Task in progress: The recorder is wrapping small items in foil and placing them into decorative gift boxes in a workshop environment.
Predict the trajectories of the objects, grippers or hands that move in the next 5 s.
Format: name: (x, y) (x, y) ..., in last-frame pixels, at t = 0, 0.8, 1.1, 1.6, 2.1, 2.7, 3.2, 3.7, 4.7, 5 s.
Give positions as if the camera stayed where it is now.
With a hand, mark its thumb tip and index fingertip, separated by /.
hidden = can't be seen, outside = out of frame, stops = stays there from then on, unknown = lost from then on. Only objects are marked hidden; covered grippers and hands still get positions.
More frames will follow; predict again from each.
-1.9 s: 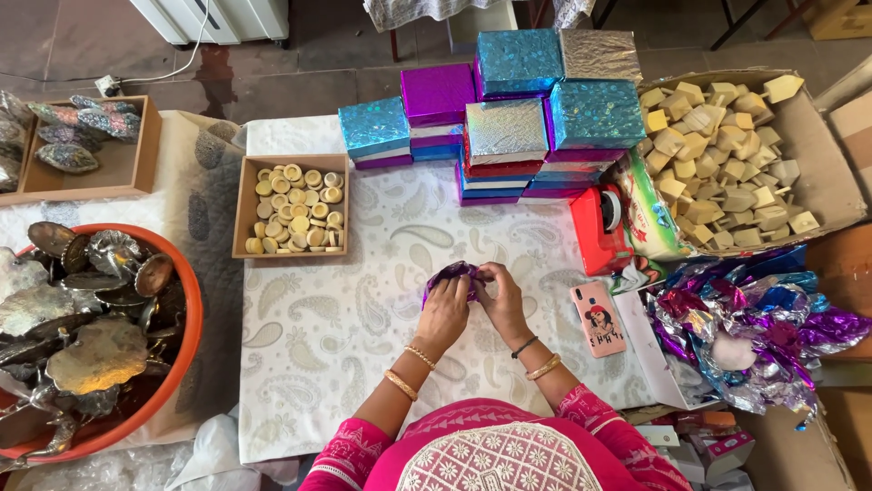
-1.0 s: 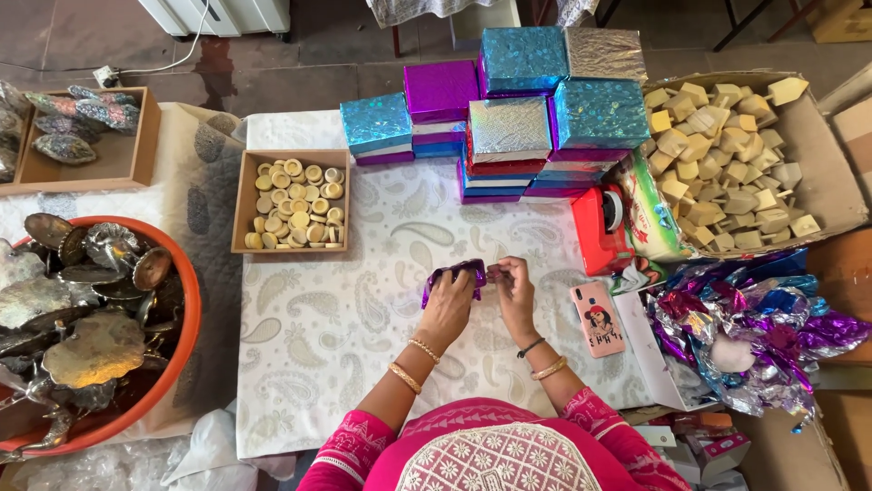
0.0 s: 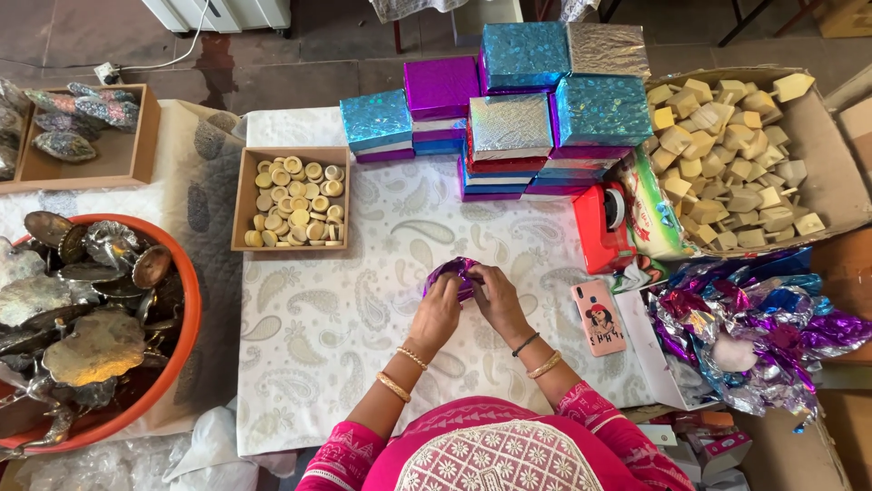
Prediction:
left hand: (458, 304)/(461, 281) (452, 257)/(459, 253) (431, 296)/(416, 278) (437, 280)/(435, 276) (444, 294)/(446, 271) (461, 304)/(461, 267) (459, 303)/(459, 270) (457, 302)/(459, 268) (433, 266)/(428, 250) (437, 261)/(437, 247)
right hand: (472, 284)/(472, 268) (472, 287)/(465, 276) (469, 288)/(454, 274) (468, 287)/(448, 273) (472, 281)/(458, 260) (475, 273)/(465, 255) (457, 255)/(454, 230) (473, 233)/(473, 226) (463, 256)/(459, 239) (460, 256)/(455, 244)

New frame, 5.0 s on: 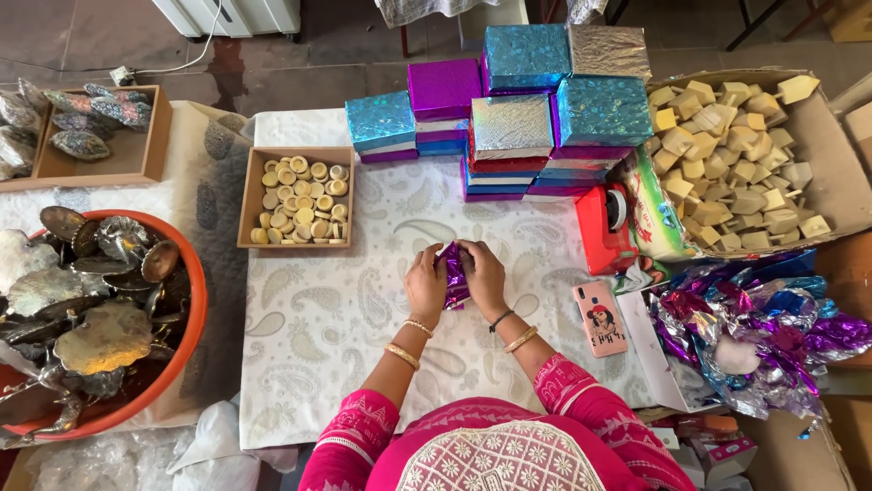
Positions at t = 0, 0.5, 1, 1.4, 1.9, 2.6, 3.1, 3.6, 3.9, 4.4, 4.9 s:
left hand: (440, 258)/(440, 245) (442, 259)/(442, 252) (443, 265)/(444, 260) (446, 268)/(444, 257) (454, 302)/(459, 288) (454, 304)/(458, 280) (453, 305)/(457, 281) (443, 296)/(452, 273) (441, 297)/(453, 274) (436, 297)/(453, 274) (434, 295)/(452, 272)
right hand: (463, 253)/(458, 241) (461, 261)/(457, 242) (462, 258)/(462, 255) (460, 268)/(453, 251) (459, 266)/(456, 261) (466, 274)/(459, 267) (476, 290)/(462, 270) (478, 287)/(464, 267) (500, 271)/(493, 254) (508, 280)/(501, 261) (636, 249)/(635, 244)

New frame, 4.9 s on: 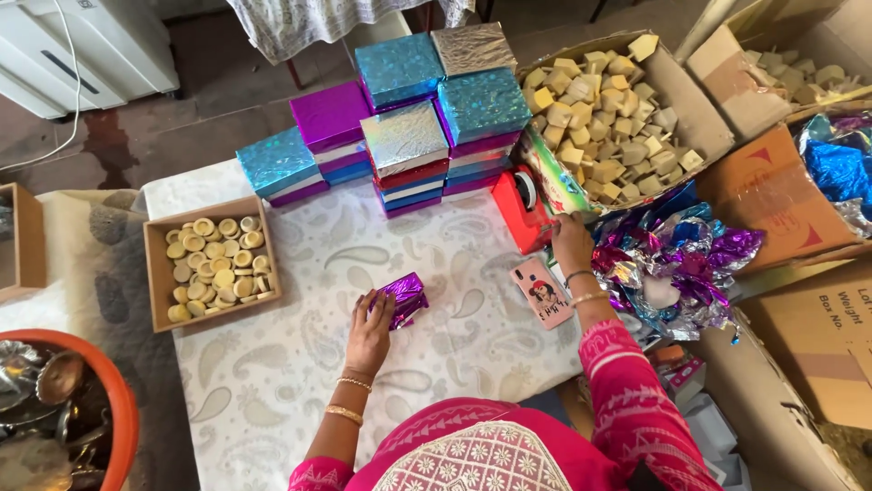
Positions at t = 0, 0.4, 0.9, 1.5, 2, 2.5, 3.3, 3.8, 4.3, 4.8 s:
left hand: (380, 319)/(391, 292) (380, 319)/(390, 293) (380, 319)/(390, 293) (381, 320)/(390, 295) (380, 320)/(389, 294) (381, 318)/(388, 293) (381, 318)/(388, 294) (382, 317)/(387, 293) (391, 313)/(389, 290) (409, 291)/(399, 248)
right hand: (556, 224)/(554, 220) (543, 217)/(547, 217) (552, 224)/(551, 222) (547, 235)/(557, 226) (531, 254)/(535, 247) (402, 283)/(406, 279) (399, 289)/(404, 281) (411, 290)/(413, 275) (418, 292)/(423, 273) (434, 293)/(434, 289)

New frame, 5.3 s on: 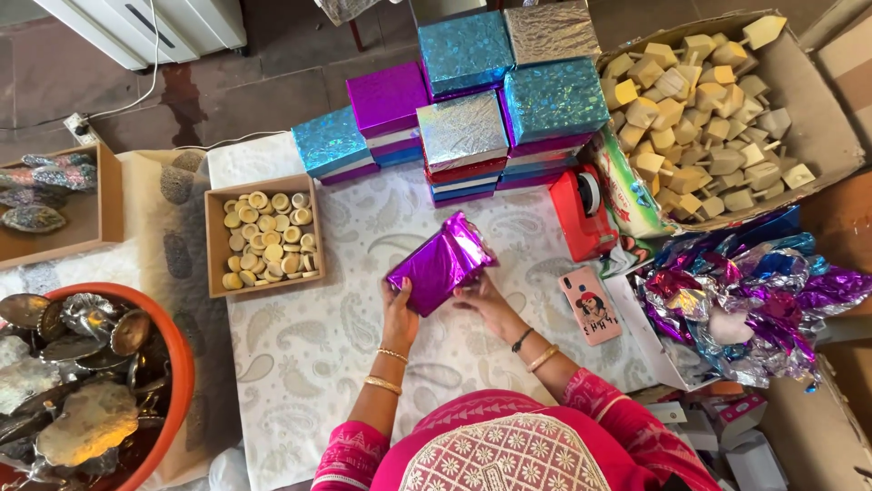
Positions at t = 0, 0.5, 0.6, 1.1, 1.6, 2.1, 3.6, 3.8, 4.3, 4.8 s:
left hand: (406, 280)/(396, 263) (433, 290)/(404, 256) (437, 290)/(413, 251) (433, 278)/(430, 261) (433, 279)/(430, 258) (435, 276)/(429, 260) (414, 284)/(411, 281) (442, 307)/(442, 289) (440, 295)/(446, 268) (449, 289)/(451, 271)
right hand: (454, 293)/(461, 267) (466, 277)/(463, 247) (465, 278)/(462, 249) (460, 287)/(455, 250) (467, 268)/(465, 252) (467, 259)/(474, 242) (443, 290)/(432, 268) (445, 287)/(432, 268) (464, 264)/(452, 255) (459, 270)/(467, 248)

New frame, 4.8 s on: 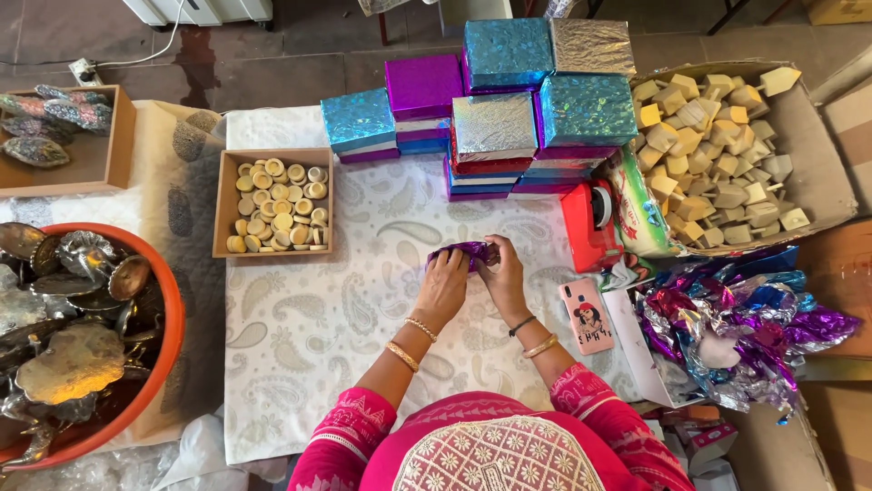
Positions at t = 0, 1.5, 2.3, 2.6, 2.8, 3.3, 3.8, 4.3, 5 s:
left hand: (462, 277)/(466, 259) (460, 276)/(467, 255) (458, 274)/(464, 245) (457, 287)/(464, 265) (455, 294)/(465, 267) (453, 291)/(466, 263) (459, 252)/(471, 229) (458, 239)/(462, 240) (436, 259)/(426, 256)
right hand: (475, 259)/(486, 238) (477, 260)/(483, 244) (476, 263)/(473, 243) (474, 260)/(470, 244) (475, 257)/(470, 244) (476, 262)/(475, 253) (465, 269)/(466, 263) (464, 269)/(465, 262) (466, 268)/(452, 253)

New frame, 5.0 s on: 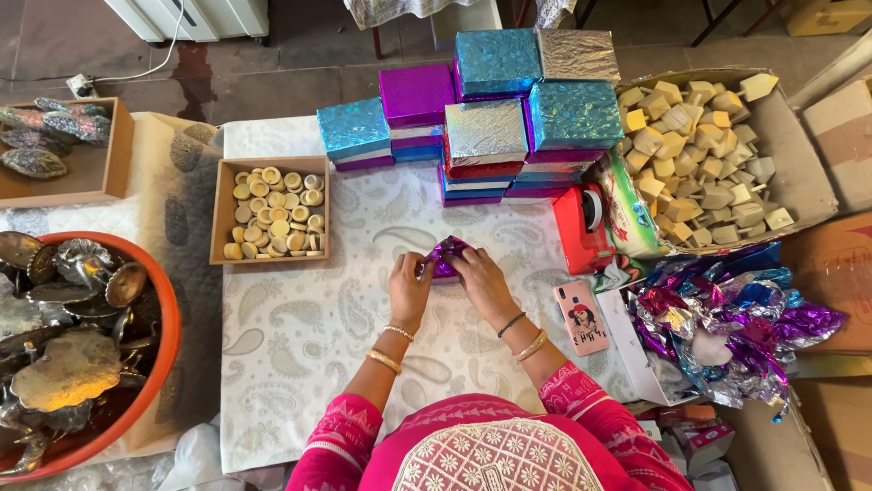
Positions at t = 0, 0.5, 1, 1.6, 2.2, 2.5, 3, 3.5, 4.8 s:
left hand: (432, 263)/(422, 260) (432, 273)/(421, 268) (434, 282)/(440, 264) (444, 290)/(452, 258) (448, 293)/(452, 258) (449, 292)/(453, 257) (453, 291)/(453, 257) (431, 251)/(429, 233) (441, 247)/(441, 242)
right hand: (462, 272)/(448, 257) (463, 268)/(448, 255) (463, 267)/(450, 255) (467, 262)/(461, 249) (451, 240)/(447, 226) (471, 228)/(474, 221) (463, 248)/(470, 239) (465, 242)/(462, 228) (468, 244)/(464, 236)

